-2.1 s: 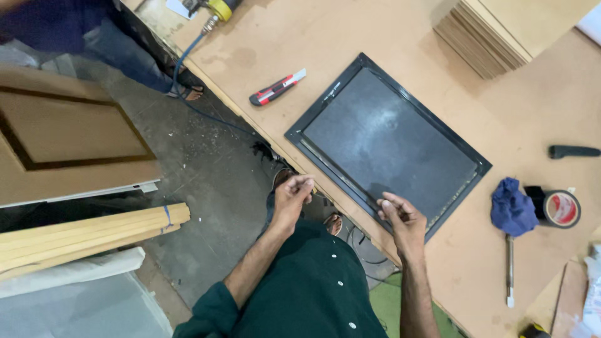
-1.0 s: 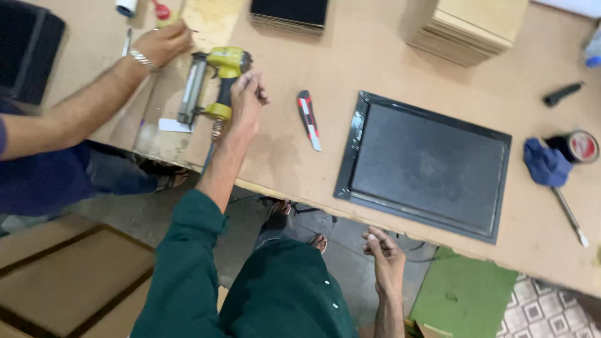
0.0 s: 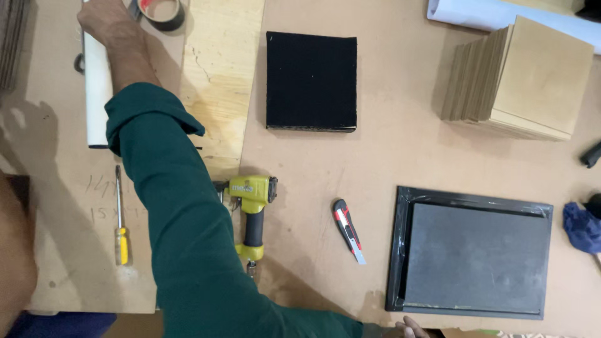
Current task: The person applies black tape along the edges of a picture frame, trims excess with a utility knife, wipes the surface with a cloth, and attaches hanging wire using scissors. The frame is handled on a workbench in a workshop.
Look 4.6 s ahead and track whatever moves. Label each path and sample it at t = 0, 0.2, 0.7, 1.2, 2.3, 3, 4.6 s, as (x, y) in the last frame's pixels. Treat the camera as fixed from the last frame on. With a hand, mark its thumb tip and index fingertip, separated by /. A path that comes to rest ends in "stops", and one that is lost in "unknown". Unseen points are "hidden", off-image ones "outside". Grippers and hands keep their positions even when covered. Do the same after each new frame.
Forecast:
large metal scissors: (105, 39) (132, 46) (134, 39) outside (532, 335) (532, 322) (569, 279)
left hand: (131, 14)/(115, 0) (142, 54)/(120, 34) (147, 45)/(122, 8) unknown
right hand: (394, 307)/(393, 301) (400, 302)/(399, 296) (426, 337)/(424, 324) outside/(424, 325) outside outside (557, 295)/(568, 284)

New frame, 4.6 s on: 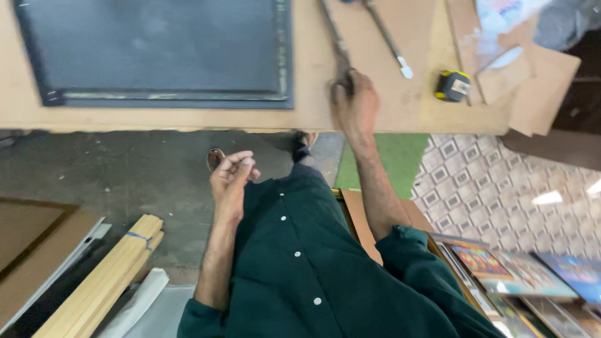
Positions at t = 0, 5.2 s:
left hand: (249, 161)/(248, 154) (113, 71)/(114, 65)

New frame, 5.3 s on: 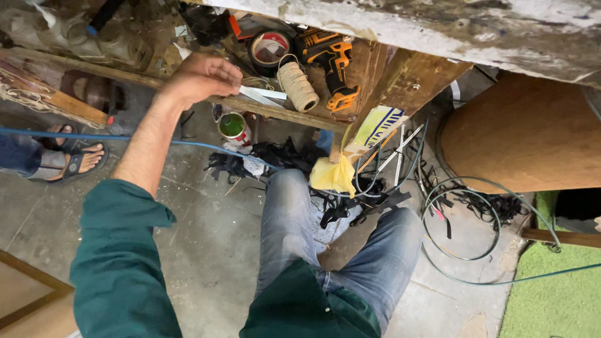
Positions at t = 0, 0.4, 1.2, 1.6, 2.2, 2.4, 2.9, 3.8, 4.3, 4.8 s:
small silver strip of brad nails: (254, 94) (304, 107) outside outside outside outside hidden hidden hidden hidden
left hand: (244, 88)/(248, 74) (227, 57)/(225, 44) outside outside outside outside outside outside outside outside

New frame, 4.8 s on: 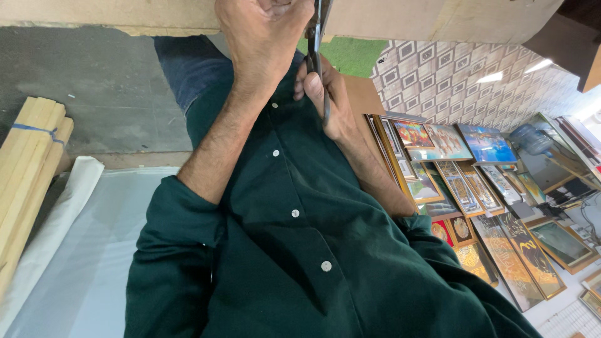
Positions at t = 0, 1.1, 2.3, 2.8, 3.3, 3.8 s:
large metal scissors: (316, 47) (316, 46) (316, 44) (328, 38) (314, 45) (314, 44)
left hand: outside outside/(302, 2) outside/(303, 3) outside/(286, 8) outside/(292, 8) outside/(296, 9)
right hand: (315, 82)/(299, 83) (309, 78)/(300, 80) (316, 78)/(299, 78) (347, 68)/(300, 63) (310, 85)/(300, 80) (311, 81)/(299, 81)

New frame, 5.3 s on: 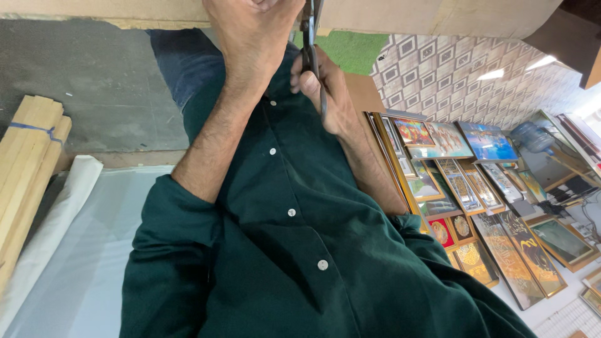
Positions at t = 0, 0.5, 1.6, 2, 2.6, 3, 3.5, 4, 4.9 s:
large metal scissors: (311, 41) (311, 42) outside outside (370, 22) outside outside stops
left hand: outside/(288, 8) outside/(288, 12) outside outside outside outside outside outside outside
right hand: (306, 80)/(296, 74) (304, 73)/(299, 79) (440, 12)/(358, 51) (436, 1)/(352, 53) (372, 68)/(345, 74) outside outside outside (129, 18)/outside

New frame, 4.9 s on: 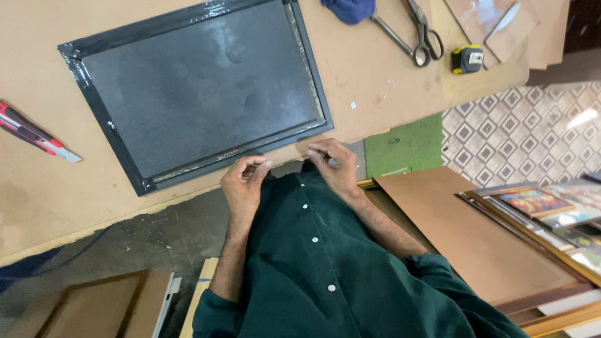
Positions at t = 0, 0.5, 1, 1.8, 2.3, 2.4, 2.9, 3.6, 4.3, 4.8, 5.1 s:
left hand: (267, 162)/(262, 158) (284, 147)/(281, 141) (279, 142)/(267, 138) (275, 154)/(265, 146) (273, 154)/(265, 145) (272, 154)/(264, 145) (270, 158)/(273, 144) (266, 161)/(259, 150) (277, 162)/(269, 150) (326, 164)/(326, 148) (312, 164)/(314, 157)
right hand: (313, 151)/(313, 143) (329, 164)/(330, 156) (329, 151)/(329, 144) (335, 136)/(335, 129) (394, 68)/(398, 61) (395, 67)/(398, 60) (426, 62)/(429, 52) (416, 82)/(416, 72) (385, 77)/(390, 75) (331, 151)/(331, 139) (319, 154)/(316, 148)

